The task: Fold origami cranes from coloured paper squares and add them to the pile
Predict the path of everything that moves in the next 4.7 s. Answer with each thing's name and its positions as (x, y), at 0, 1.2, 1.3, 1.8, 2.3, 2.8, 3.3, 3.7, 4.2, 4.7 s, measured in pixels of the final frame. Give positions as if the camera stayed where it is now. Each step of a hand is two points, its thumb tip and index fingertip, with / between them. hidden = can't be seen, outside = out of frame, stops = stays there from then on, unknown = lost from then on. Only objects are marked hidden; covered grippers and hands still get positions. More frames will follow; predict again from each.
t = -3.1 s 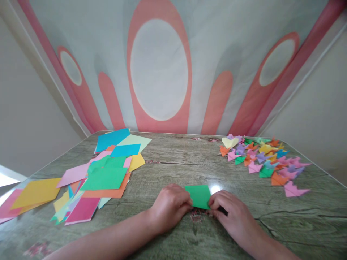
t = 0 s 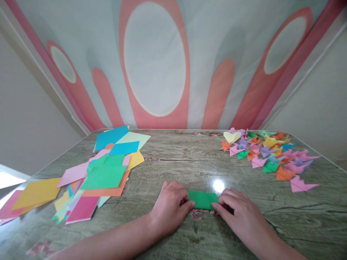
left hand: (195, 203)/(186, 207) (193, 199)/(187, 205) (193, 200)/(187, 205) (193, 199)/(187, 204) (195, 204)/(203, 204) (195, 209)/(203, 208) (195, 210)/(204, 212) (197, 214)/(197, 216) (192, 209)/(191, 214) (186, 206)/(185, 214)
right hand: (213, 203)/(222, 212) (215, 200)/(222, 212) (215, 200)/(223, 211) (215, 200)/(223, 211) (215, 200)/(223, 208) (210, 211)/(202, 213) (213, 211)/(206, 215) (215, 209)/(214, 220) (219, 206)/(219, 220) (220, 207)/(222, 222)

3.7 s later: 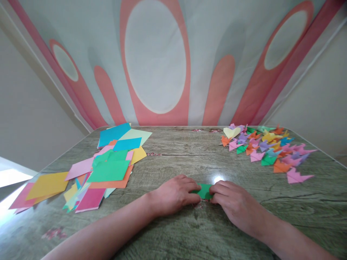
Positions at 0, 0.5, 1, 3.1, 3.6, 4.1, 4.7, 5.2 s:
left hand: (197, 202)/(197, 204) (192, 198)/(191, 203) (187, 196)/(186, 203) (193, 195)/(193, 197) (194, 194)/(194, 196) (197, 203)/(198, 205) (197, 201)/(197, 203) (196, 200)/(193, 203)
right hand: (214, 198)/(213, 208) (217, 195)/(217, 208) (219, 195)/(220, 210) unknown

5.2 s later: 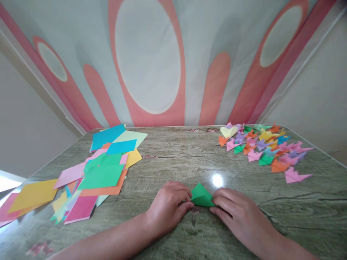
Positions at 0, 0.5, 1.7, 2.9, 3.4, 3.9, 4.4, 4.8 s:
green origami paper square: (201, 196) (201, 198) (200, 197) (199, 202) (199, 202) (202, 202) (200, 196) (198, 185)
left hand: (194, 206)/(191, 209) (192, 202)/(186, 206) (193, 204)/(187, 209) (190, 203)/(185, 211) (190, 204)/(184, 210) (191, 209)/(197, 209) (196, 211)/(197, 210) (193, 201)/(195, 199)
right hand: (214, 208)/(215, 212) (214, 204)/(221, 211) (212, 201)/(218, 208) (210, 202)/(220, 210) (210, 201)/(221, 210) (210, 202)/(221, 209) (208, 208)/(203, 211) (206, 199)/(202, 202)

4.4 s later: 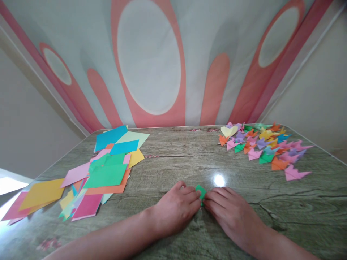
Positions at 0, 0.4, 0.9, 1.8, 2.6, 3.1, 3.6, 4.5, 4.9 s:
green origami paper square: (201, 193) (200, 182) (201, 186) (200, 186) (199, 186) (199, 184) (203, 187) (200, 187) (200, 182)
left hand: (198, 207)/(199, 206) (194, 197)/(197, 196) (194, 200)/(194, 199) unknown
right hand: (210, 204)/(204, 207) (207, 196)/(204, 198) (214, 194)/(216, 201) (221, 188)/(221, 201) (225, 188)/(221, 201) (212, 191)/(208, 181) (208, 197)/(211, 205) (212, 194)/(204, 191) (212, 191)/(212, 194)

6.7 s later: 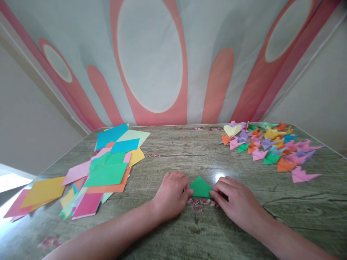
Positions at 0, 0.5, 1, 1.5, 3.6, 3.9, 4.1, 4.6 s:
right hand: (213, 191)/(218, 199) (213, 191)/(219, 200) (212, 191)/(218, 200) (213, 191)/(218, 199) (224, 195)/(221, 208) (227, 193)/(222, 209) (228, 193)/(223, 209) (215, 193)/(209, 180)

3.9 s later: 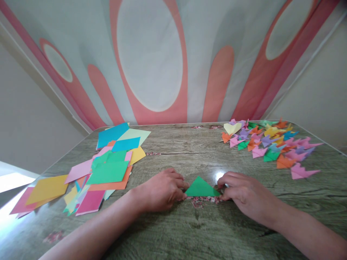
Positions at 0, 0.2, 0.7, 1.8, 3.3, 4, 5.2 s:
green origami paper square: (201, 188) (200, 188) (197, 184) (206, 184) (192, 174) (199, 176) (203, 188)
left hand: (184, 199)/(183, 204) (183, 199)/(183, 205) (194, 194)/(195, 171) (195, 197)/(200, 190) (192, 178)/(186, 180) (186, 178)/(190, 165) (195, 189)/(196, 191)
right hand: (226, 189)/(222, 204) (227, 189)/(223, 204) (215, 189)/(209, 177) (219, 184)/(211, 186) (204, 198)/(195, 177) (219, 184)/(212, 178) (215, 189)/(206, 186)

